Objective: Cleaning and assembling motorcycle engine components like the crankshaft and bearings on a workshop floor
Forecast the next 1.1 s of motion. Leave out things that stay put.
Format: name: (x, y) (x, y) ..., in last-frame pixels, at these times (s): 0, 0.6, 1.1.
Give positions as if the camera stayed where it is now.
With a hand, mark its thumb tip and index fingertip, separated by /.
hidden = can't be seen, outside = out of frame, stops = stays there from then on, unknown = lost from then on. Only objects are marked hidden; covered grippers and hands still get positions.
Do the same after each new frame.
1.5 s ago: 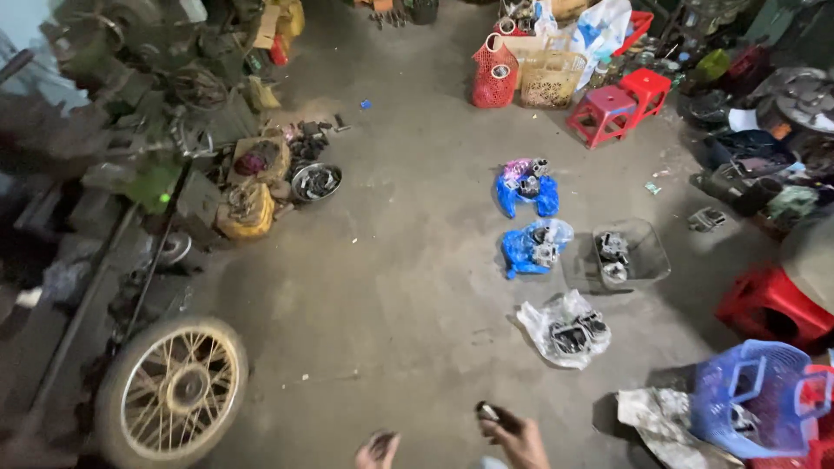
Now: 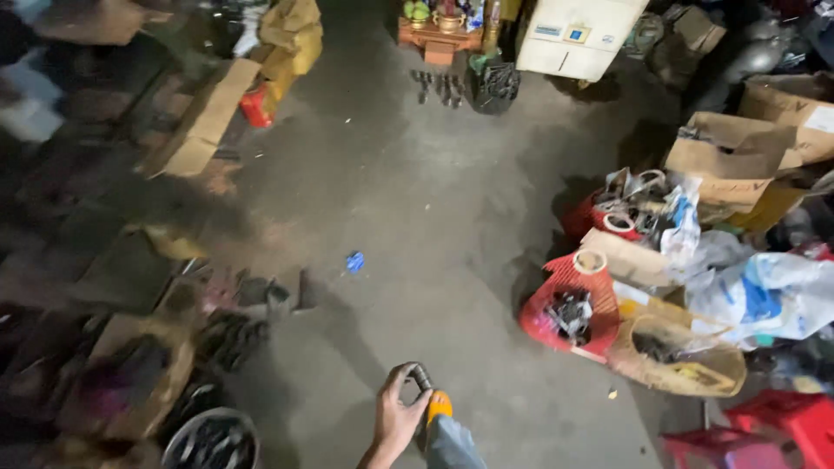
small metal bearing ring: (418, 378) (368, 154) (369, 28)
dark metal engine part: hidden (418, 130) (379, 26)
left hand: (426, 393)/(417, 368) (374, 155)/(366, 150) (372, 35)/(367, 23)
right hand: (496, 416)/(491, 418) (417, 125)/(412, 130) (377, 20)/(372, 26)

